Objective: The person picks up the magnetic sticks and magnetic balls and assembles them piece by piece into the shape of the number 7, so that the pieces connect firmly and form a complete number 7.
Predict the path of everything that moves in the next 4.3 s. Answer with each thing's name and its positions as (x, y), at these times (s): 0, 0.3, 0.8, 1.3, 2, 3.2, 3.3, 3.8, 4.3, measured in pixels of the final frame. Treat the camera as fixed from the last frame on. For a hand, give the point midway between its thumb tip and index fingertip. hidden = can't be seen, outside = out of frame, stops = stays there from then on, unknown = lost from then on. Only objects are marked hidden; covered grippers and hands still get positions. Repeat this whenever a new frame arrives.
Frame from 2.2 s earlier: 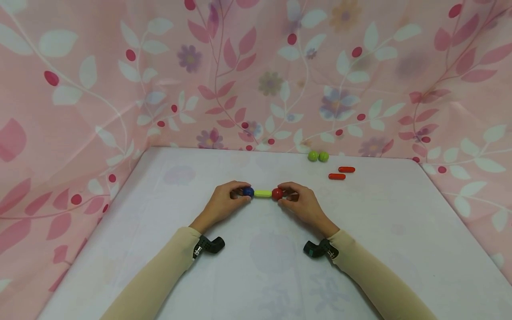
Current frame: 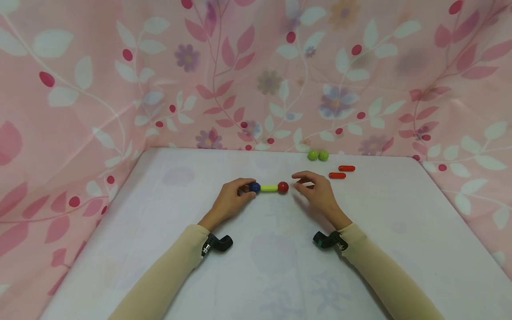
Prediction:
red magnetic stick: (338, 176) (338, 176) (337, 176) (336, 176) (335, 178) (332, 179) (332, 179) (325, 180) (319, 184)
right hand: (293, 182) (303, 178) (321, 173) (334, 172) (335, 178) (331, 180) (330, 180) (324, 181) (317, 184)

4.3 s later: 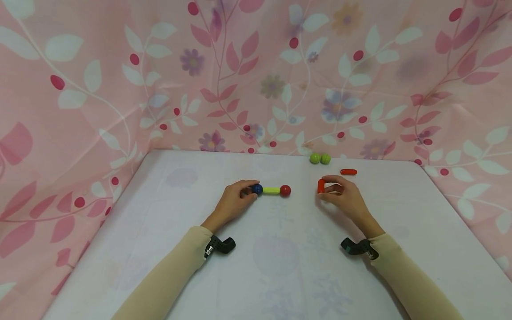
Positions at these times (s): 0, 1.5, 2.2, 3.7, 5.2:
red magnetic stick: (321, 187) (298, 198) (291, 201) (286, 204) (286, 203)
right hand: (320, 187) (297, 199) (289, 204) (285, 206) (284, 206)

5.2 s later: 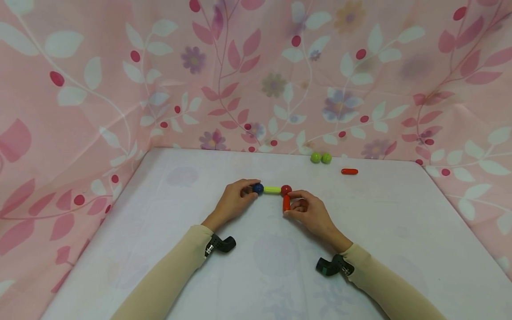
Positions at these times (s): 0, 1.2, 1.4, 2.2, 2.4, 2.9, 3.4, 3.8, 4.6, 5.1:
right hand: (285, 206) (287, 205) (289, 204) (309, 180) (314, 177) (323, 172) (328, 165) (331, 161) (333, 157) (330, 155)

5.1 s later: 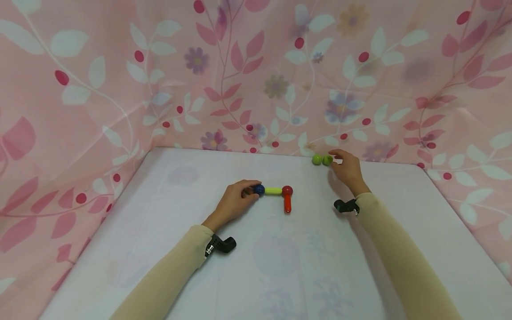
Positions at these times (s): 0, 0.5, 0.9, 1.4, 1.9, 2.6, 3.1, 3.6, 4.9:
green magnetic ball: (328, 160) (328, 161) (327, 160) (328, 162) (329, 162) (328, 159) (322, 160) (318, 172) (313, 183)
right hand: (331, 157) (331, 157) (328, 158) (330, 160) (329, 161) (328, 158) (322, 159) (317, 172) (311, 184)

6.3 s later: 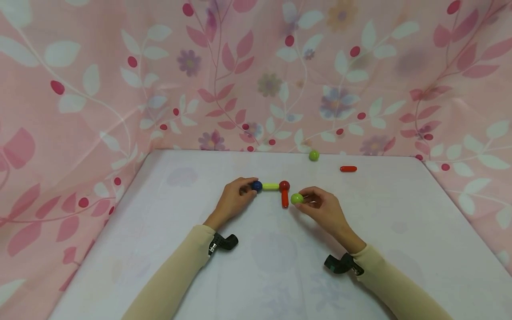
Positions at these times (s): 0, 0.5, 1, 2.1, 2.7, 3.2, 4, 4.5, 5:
green magnetic ball: (297, 199) (294, 203) (290, 208) (286, 212) stops
right hand: (297, 201) (293, 204) (291, 210) (287, 214) stops

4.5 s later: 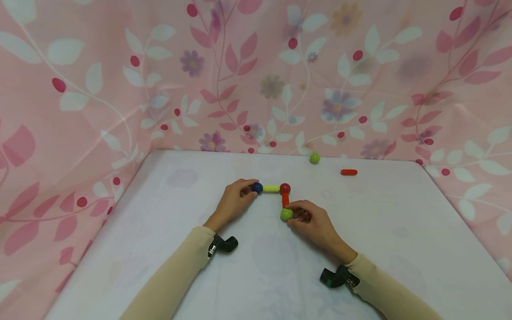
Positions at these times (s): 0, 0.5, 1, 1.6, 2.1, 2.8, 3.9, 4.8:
right hand: (287, 216) (286, 216) (286, 215) (287, 216) (286, 216) (286, 214) (290, 209) (307, 193)

